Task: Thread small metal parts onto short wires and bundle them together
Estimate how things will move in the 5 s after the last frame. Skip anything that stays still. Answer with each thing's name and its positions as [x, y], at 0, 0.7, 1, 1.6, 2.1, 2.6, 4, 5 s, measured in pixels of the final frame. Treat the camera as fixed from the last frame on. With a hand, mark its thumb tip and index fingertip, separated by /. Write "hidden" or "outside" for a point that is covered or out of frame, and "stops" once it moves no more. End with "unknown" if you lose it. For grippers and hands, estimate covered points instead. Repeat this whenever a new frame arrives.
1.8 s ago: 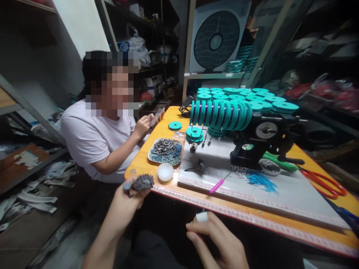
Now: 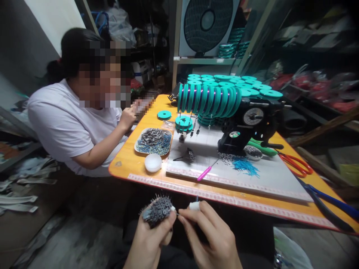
large dark grey bundle of wired parts: [160, 209] [161, 212] [158, 213] [130, 161] stops
small blue-grey bundle of wired beads: [147, 214] [147, 215] [139, 217] [122, 162] [149, 191] [177, 209] [172, 206] [158, 202]
left hand: [178, 210]/[167, 221] [178, 215]/[171, 215] [174, 217]/[168, 225] [126, 166]/[128, 154] [152, 192]/[160, 198] [184, 210]/[185, 226] [182, 211]/[178, 221] [163, 201]/[164, 217]
right hand: [186, 218]/[181, 216] [182, 223]/[182, 213] [181, 228]/[182, 239] [196, 213]/[190, 213] [185, 210]/[178, 209] [187, 211]/[179, 206] [191, 219]/[181, 211] [202, 216]/[189, 214]

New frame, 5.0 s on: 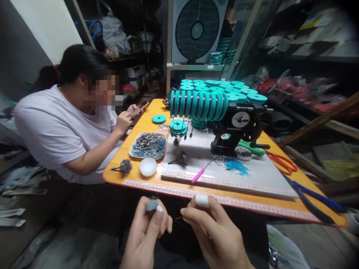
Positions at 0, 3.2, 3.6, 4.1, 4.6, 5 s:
small blue-grey bundle of wired beads: [152, 205] [150, 208] [169, 202] [162, 207] [154, 212] [157, 215]
left hand: [157, 205]/[158, 221] [154, 215]/[162, 219] [177, 208]/[181, 215] [170, 210]/[168, 219] [159, 213]/[157, 231] [160, 216]/[159, 235]
right hand: [195, 217]/[182, 216] [187, 220]/[178, 217] [179, 205]/[171, 207] [183, 216]/[176, 215] [188, 218]/[182, 215] [187, 221]/[180, 217]

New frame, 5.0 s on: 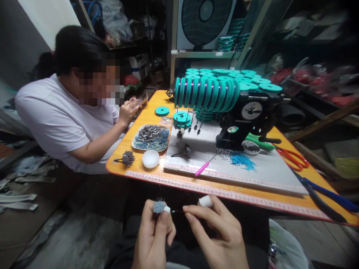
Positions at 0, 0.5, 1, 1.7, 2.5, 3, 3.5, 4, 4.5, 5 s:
small blue-grey bundle of wired beads: [159, 206] [132, 200] [123, 201] [143, 206] [158, 215] [165, 217] [124, 193] [176, 215] [161, 204] [161, 205]
thin line threaded with small parts: [177, 211] hidden hidden [163, 206] [177, 215] [178, 220] [178, 217] [178, 214] stops
left hand: [163, 208]/[162, 226] [138, 201]/[139, 217] [128, 202]/[131, 217] [144, 205]/[147, 221] [158, 213]/[162, 226] [168, 215]/[168, 227] [144, 194]/[144, 209] [185, 217]/[182, 228] [171, 208]/[168, 218] [169, 208]/[167, 220]
right hand: [190, 213]/[183, 210] [163, 160]/[162, 164] [155, 155]/[157, 158] [176, 208]/[170, 209] [187, 219]/[180, 217] [181, 224]/[174, 214] [198, 219]/[199, 229] [184, 214]/[176, 214] [187, 214]/[181, 214] [187, 219]/[182, 218]

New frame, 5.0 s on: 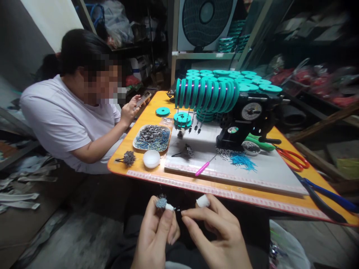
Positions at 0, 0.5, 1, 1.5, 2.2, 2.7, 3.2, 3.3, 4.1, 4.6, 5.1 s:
small blue-grey bundle of wired beads: [162, 203] [169, 209] [121, 167] [138, 173] [160, 180] [156, 193] [154, 198] [156, 196] hidden hidden hidden
thin line threaded with small parts: [179, 210] [182, 214] [188, 215] [187, 216] hidden hidden [183, 207] [182, 208] hidden hidden hidden
left hand: [169, 207]/[168, 219] [178, 212]/[173, 223] [131, 165]/[131, 168] [158, 145]/[153, 146] [182, 186]/[169, 192] [184, 197]/[170, 207] [185, 205]/[176, 212] [183, 206]/[177, 204] unknown
right hand: [188, 217]/[182, 217] [186, 215]/[182, 215] [198, 217]/[198, 225] [192, 215]/[194, 223] [188, 212]/[187, 221] [183, 214]/[186, 229] [184, 209]/[179, 213] [183, 209]/[177, 210] [187, 202]/[190, 198] [218, 132]/[205, 126] [178, 236]/[176, 236]

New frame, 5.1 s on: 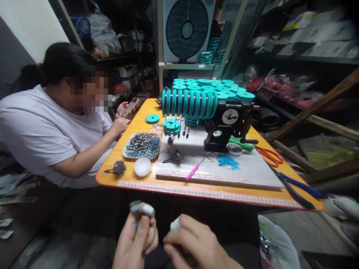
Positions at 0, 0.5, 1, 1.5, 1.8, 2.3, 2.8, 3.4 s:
small blue-grey bundle of wired beads: hidden [168, 208] [163, 206] [158, 207] [160, 211] [146, 213] [161, 209] [167, 213]
thin line threaded with small parts: hidden hidden hidden hidden [173, 221] [172, 230] hidden hidden
right hand: [169, 243]/[168, 244] [172, 213]/[168, 216] [177, 221]/[171, 224] [177, 223]/[171, 226] [178, 221]/[172, 223] [180, 229]/[179, 239] [179, 213]/[178, 221] [175, 215]/[170, 219]

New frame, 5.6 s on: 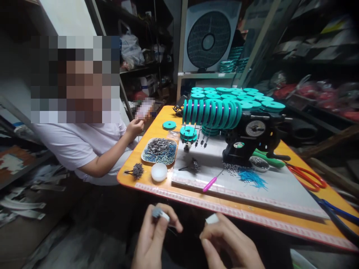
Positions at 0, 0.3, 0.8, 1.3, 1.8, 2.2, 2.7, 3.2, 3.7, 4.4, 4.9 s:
small blue-grey bundle of wired beads: [157, 213] [176, 224] [183, 224] [177, 223] [173, 228] [173, 228] [173, 229] [174, 229] [173, 224] [137, 174] [163, 148]
left hand: [161, 211]/[167, 220] [185, 227]/[184, 242] [193, 230]/[189, 237] [187, 225]/[180, 232] [185, 228]/[175, 244] [183, 228]/[176, 246] [184, 228]/[174, 244] [186, 228]/[176, 243] [183, 225]/[178, 239] [150, 171]/[156, 176] [168, 152]/[163, 152]

